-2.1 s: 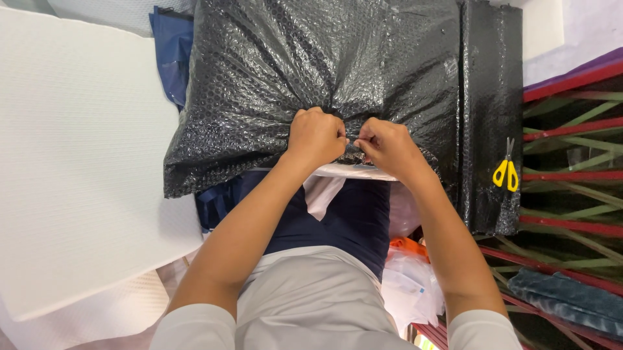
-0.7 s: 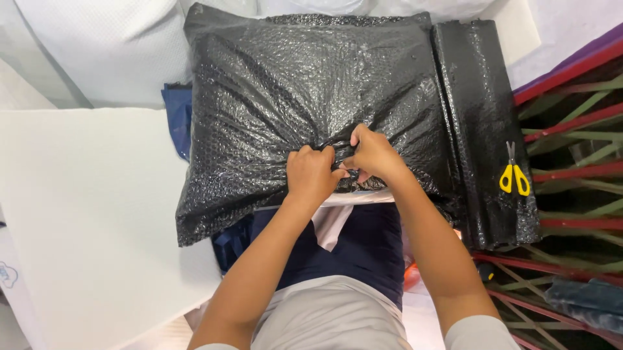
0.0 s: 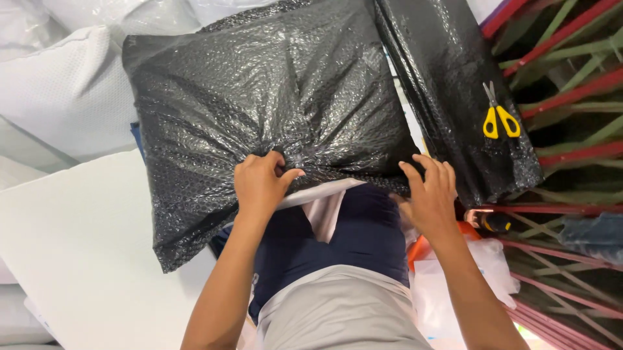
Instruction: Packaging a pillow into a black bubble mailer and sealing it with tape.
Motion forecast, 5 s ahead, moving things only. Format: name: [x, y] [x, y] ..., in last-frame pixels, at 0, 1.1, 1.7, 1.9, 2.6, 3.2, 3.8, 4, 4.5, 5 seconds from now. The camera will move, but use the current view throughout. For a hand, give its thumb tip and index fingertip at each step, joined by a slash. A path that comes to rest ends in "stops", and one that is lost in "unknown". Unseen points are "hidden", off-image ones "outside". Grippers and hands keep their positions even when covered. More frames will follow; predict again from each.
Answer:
pillow in black bubble wrap: [268, 112] [258, 107] [254, 107] [256, 106] [256, 106] [243, 115] [257, 105] [263, 95] stops
yellow-handled scissors: [497, 113] [497, 113] [497, 113] [497, 113] [497, 113] [497, 113] [494, 116] [485, 117] [509, 176] [543, 139]
left hand: [301, 175]/[281, 167] [355, 190]/[344, 173] [344, 203]/[346, 189] [345, 201]/[348, 192] [352, 192]/[349, 184] [351, 164]/[345, 159] [377, 156]/[374, 151] [418, 127]/[420, 125] [550, 72]/[530, 67] [518, 112]/[519, 114]
right hand: [395, 192]/[403, 162] [385, 164]/[383, 164] [392, 188]/[386, 188] [393, 188]/[386, 188] [395, 172]/[387, 175] [374, 155]/[382, 150] [499, 129]/[516, 127] [490, 127]/[510, 128] [509, 173]/[525, 179] [535, 116]/[582, 130]

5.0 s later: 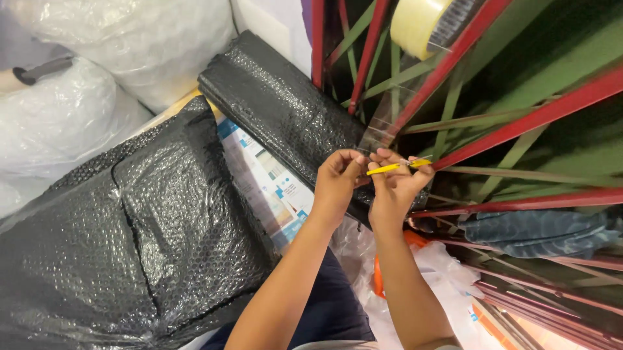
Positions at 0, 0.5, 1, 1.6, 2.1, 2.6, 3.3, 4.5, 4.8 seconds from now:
yellow-handled scissors: [399, 166] [396, 185] [406, 202] [378, 190] [364, 201] [374, 220] [360, 209] [359, 204] [358, 203]
roll of clear packing tape: [433, 21] [425, 34] [423, 40] [433, 29] [423, 35] [412, 50] [410, 44] [388, 53] [378, 57]
left hand: [362, 158]/[364, 158] [352, 189]/[354, 179] [338, 179]/[340, 180] [342, 183]/[344, 185] [332, 191]/[335, 192] [318, 190]/[322, 188] [318, 189]/[322, 188] [323, 195]/[326, 193] [321, 196]/[325, 195]
right hand: [371, 162]/[413, 161] [370, 180]/[400, 178] [369, 201]/[399, 186] [348, 191]/[381, 181] [338, 205]/[365, 189] [375, 237]/[378, 223] [370, 226]/[369, 216] [366, 216]/[367, 211] [366, 216]/[366, 213]

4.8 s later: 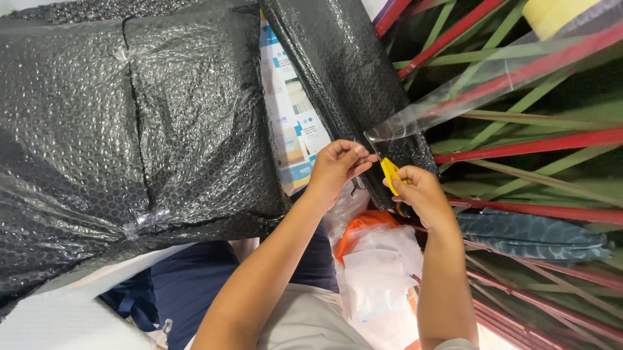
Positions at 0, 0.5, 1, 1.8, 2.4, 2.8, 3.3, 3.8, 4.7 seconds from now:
yellow-handled scissors: [386, 167] [395, 136] [401, 129] stops
small piece of clear tape: [367, 154] [353, 149] [330, 173] [333, 207] [306, 191] [299, 189] [285, 174] [282, 171] [284, 178]
left hand: [359, 148]/[362, 148] [348, 143]/[350, 144] [325, 166]/[325, 166] [245, 213]/[248, 197] [277, 219]/[262, 194] [268, 190]/[257, 190] [280, 192]/[275, 169] [277, 187]/[280, 167] [265, 181]/[274, 166]
right hand: [390, 181]/[389, 180] [391, 153]/[410, 150] [369, 157]/[376, 141] [326, 242]/[348, 223] [300, 196]/[322, 183] [296, 191]/[315, 182] [286, 175]/[306, 164] [277, 173]/[297, 163] [281, 183]/[301, 175]

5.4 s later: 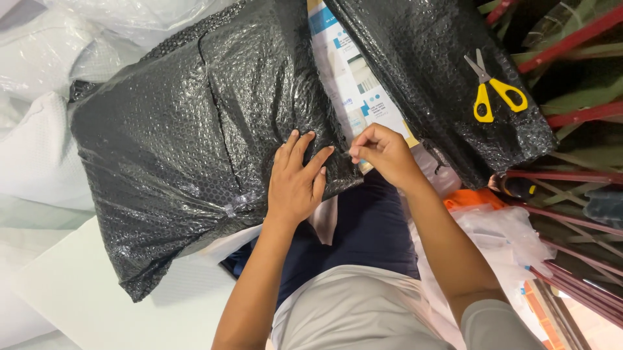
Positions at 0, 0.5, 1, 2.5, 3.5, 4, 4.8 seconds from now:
pillow in black bubble wrap: [206, 131] [206, 127] [206, 128] [204, 128] [209, 138] [230, 114] [228, 123]
small piece of clear tape: [347, 155] [336, 150] [331, 149] [331, 147] [290, 101] [262, 68] hidden
left hand: [323, 166]/[332, 149] [322, 166]/[330, 147] [321, 166]/[329, 147] [318, 167]/[329, 154] [330, 148]/[336, 132] [216, 230]/[218, 211] [149, 296]/[159, 289]
right hand: [351, 151]/[358, 146] [338, 151]/[342, 140] [334, 149]/[337, 139] [332, 146]/[339, 117] [319, 193]/[334, 164] [328, 162]/[323, 141] [210, 237]/[219, 233]

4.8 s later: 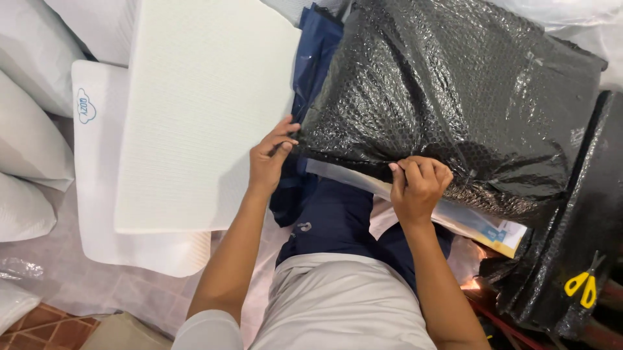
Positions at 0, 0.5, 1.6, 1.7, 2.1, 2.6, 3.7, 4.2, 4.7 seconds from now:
pillow in black bubble wrap: [453, 102] [458, 100] [435, 87] stops
yellow-handled scissors: [586, 281] [586, 281] [586, 281] [584, 276] [561, 266] [555, 295] [598, 307] [585, 310] [572, 302]
left hand: [294, 140]/[299, 142] [298, 115]/[306, 122] [398, 139]/[405, 124] [446, 153]/[456, 147] [558, 243]/[565, 245] outside [620, 290]/outside [578, 280]/[579, 274] [570, 272]/[570, 269]
right hand: [393, 162]/[400, 167] [351, 169]/[361, 156] [591, 282]/[605, 283] [588, 288]/[610, 291] [568, 281]/[584, 291] [567, 311]/[588, 318] [611, 296]/outside [602, 295]/outside [587, 287]/[611, 316]

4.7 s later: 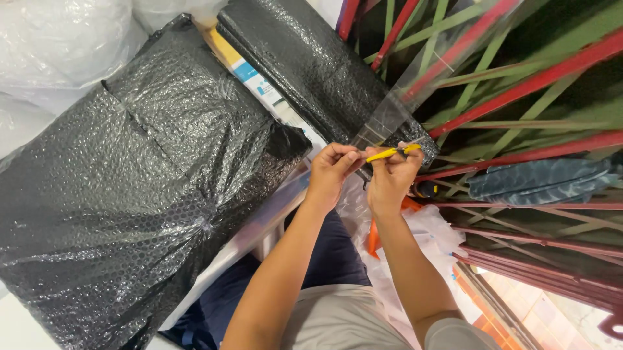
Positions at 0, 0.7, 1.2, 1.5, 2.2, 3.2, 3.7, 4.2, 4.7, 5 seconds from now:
yellow-handled scissors: [395, 153] [387, 191] [368, 201] [365, 195] [367, 189] [366, 188] [362, 173] [380, 122] [379, 129] [379, 129]
small piece of clear tape: hidden hidden hidden hidden hidden [338, 184] [282, 220] [242, 244] [209, 286] [182, 328]
left hand: [356, 153]/[355, 150] [330, 169]/[328, 165] [327, 171]/[325, 168] [328, 170]/[326, 168] [330, 173]/[329, 170] [332, 184]/[329, 181] [280, 219]/[277, 217] [242, 242]/[237, 245] [217, 278]/[213, 277] [183, 324]/[184, 321]
right hand: [371, 151]/[403, 147] [360, 193]/[376, 184] [370, 223]/[374, 214] [368, 216]/[372, 206] [372, 205]/[376, 200] [371, 206]/[378, 203] [363, 187]/[369, 181] [372, 123]/[372, 114] [204, 288]/[206, 295] [178, 334]/[184, 336]

